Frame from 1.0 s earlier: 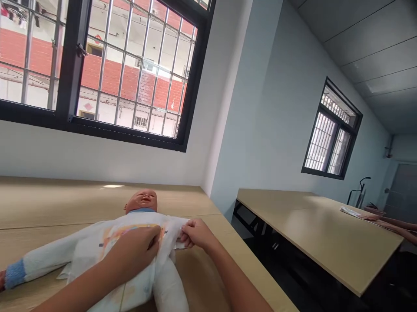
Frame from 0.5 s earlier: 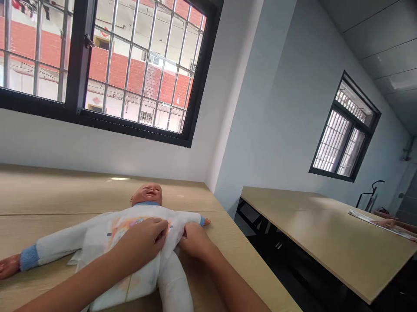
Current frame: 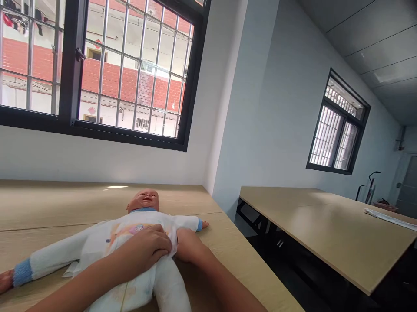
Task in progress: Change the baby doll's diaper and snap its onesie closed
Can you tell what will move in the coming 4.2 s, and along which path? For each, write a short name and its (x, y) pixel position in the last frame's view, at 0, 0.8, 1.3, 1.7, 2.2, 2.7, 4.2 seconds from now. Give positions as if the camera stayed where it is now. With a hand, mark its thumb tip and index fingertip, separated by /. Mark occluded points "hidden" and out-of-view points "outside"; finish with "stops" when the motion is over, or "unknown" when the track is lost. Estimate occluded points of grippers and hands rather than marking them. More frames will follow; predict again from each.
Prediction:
left hand: (168, 247)/(168, 260) (167, 246)/(168, 260) (167, 252)/(162, 264) (168, 253)/(162, 264) (167, 256)/(165, 267) (167, 262)/(168, 268) unknown
right hand: (163, 249)/(167, 248) (172, 246)/(174, 239) (178, 248)/(183, 247) (181, 245)/(187, 243) unknown

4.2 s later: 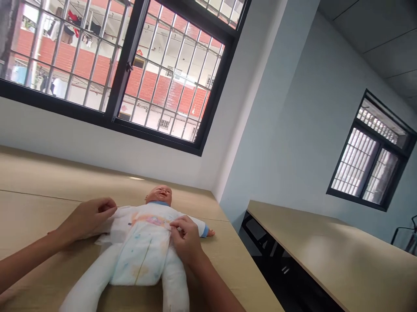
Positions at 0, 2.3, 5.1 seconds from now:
white printed diaper: (143, 250) hidden (149, 256)

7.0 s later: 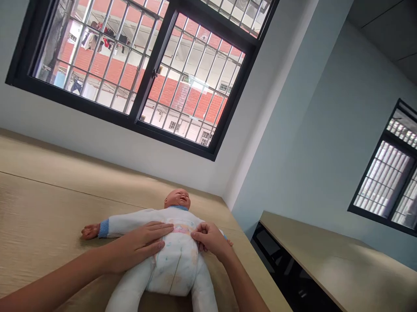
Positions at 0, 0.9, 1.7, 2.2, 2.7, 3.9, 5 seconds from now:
left hand: (163, 242)/(176, 228) (166, 238)/(175, 230) (166, 232)/(169, 229) stops

